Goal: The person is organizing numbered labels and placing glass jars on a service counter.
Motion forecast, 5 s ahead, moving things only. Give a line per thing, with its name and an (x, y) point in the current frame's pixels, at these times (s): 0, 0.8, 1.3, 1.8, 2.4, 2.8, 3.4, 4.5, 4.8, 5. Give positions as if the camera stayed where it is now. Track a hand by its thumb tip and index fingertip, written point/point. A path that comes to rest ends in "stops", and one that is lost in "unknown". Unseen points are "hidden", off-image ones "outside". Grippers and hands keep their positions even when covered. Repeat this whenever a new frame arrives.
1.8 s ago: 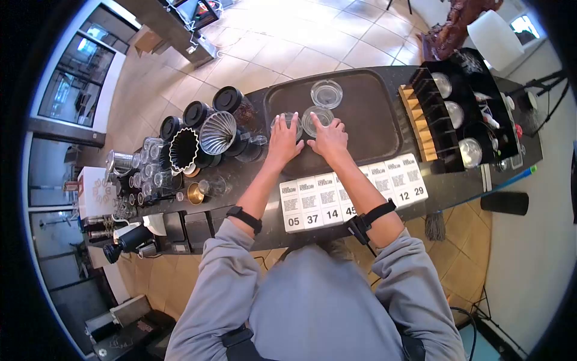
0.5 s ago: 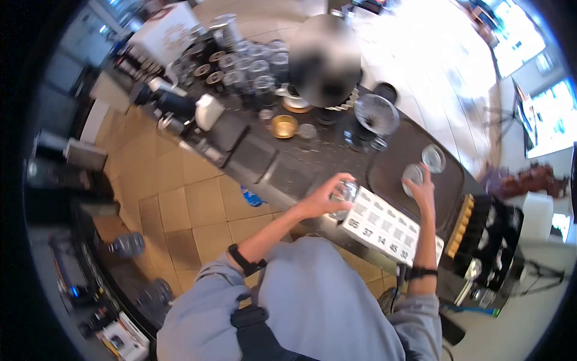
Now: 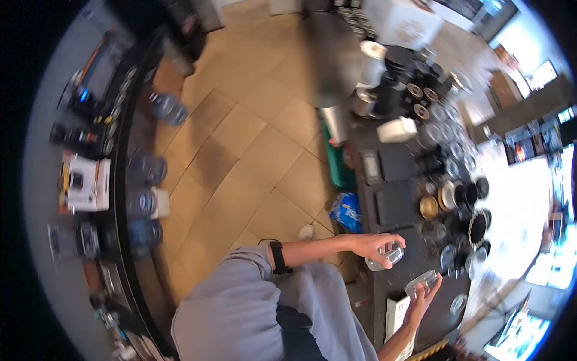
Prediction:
round clear glass dish: (385, 256) (215, 252) (145, 246) (109, 246) (110, 247) (109, 246) (103, 241) stops
round clear glass dish: (422, 284) (279, 263) (190, 235) (111, 227) stops
left hand: (388, 269)/(402, 247) (213, 264)/(211, 237) (145, 252)/(136, 238) (110, 247)/(102, 244) (111, 244)/(102, 244) (111, 242)/(102, 243) (104, 239)/(95, 245) stops
right hand: (421, 285)/(441, 275) (264, 273)/(282, 251) (175, 243)/(179, 222) (111, 239)/(100, 225) (108, 231)/(96, 227) (108, 229)/(96, 227) (109, 229)/(96, 225) (108, 233)/(96, 220) stops

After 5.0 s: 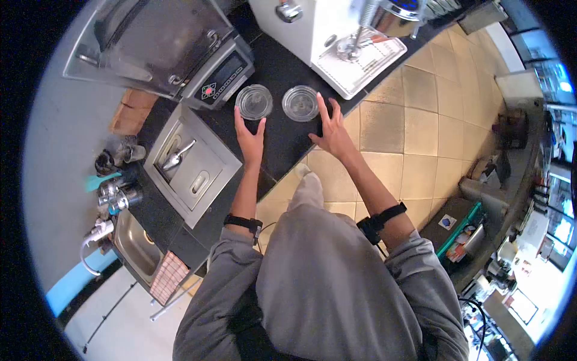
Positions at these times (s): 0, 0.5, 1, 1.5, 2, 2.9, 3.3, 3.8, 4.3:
round clear glass dish: hidden hidden hidden (406, 357) (406, 357) (407, 355) (405, 353) outside (433, 327)
left hand: (265, 119)/(236, 106) (372, 189)/(372, 173) (394, 291)/(393, 289) (399, 257)/(397, 253) (416, 323)/(417, 319) (414, 330)/(419, 330) (413, 329)/(419, 328) (418, 334)/(420, 330) (437, 325)/(438, 319)
right hand: (313, 134)/(322, 94) (395, 252)/(394, 250) (339, 308)/(335, 306) (332, 306)/(330, 304) (398, 357)/(396, 353) (407, 352)/(408, 359) (405, 351)/(408, 357) outside (426, 335)/(444, 325)

